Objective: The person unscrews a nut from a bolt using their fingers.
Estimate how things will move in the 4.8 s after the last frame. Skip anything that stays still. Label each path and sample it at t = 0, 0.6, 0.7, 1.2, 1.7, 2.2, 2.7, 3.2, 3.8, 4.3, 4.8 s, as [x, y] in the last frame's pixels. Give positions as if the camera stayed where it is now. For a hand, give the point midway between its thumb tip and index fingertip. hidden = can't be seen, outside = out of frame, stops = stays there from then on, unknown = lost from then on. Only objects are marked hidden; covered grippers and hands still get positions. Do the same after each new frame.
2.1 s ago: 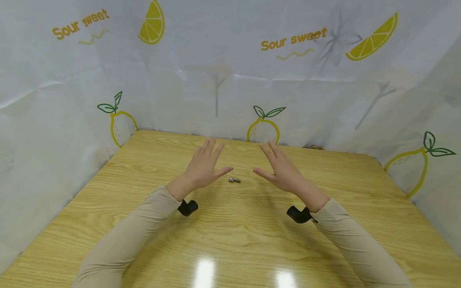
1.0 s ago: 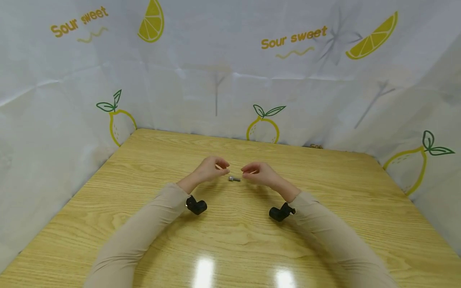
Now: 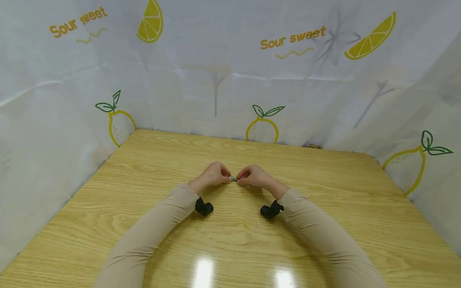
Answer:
small silver bolt: [234, 179] [234, 180] [234, 181] [238, 172] [242, 166] stops
small silver nut: [233, 179] [233, 180] [234, 181] [237, 172] [239, 165] [242, 164] stops
left hand: [236, 179] [237, 181] [237, 180] [241, 172] [244, 165] [246, 165] stops
right hand: [243, 181] [243, 183] [244, 183] [248, 174] [251, 168] [254, 165] [250, 168] stops

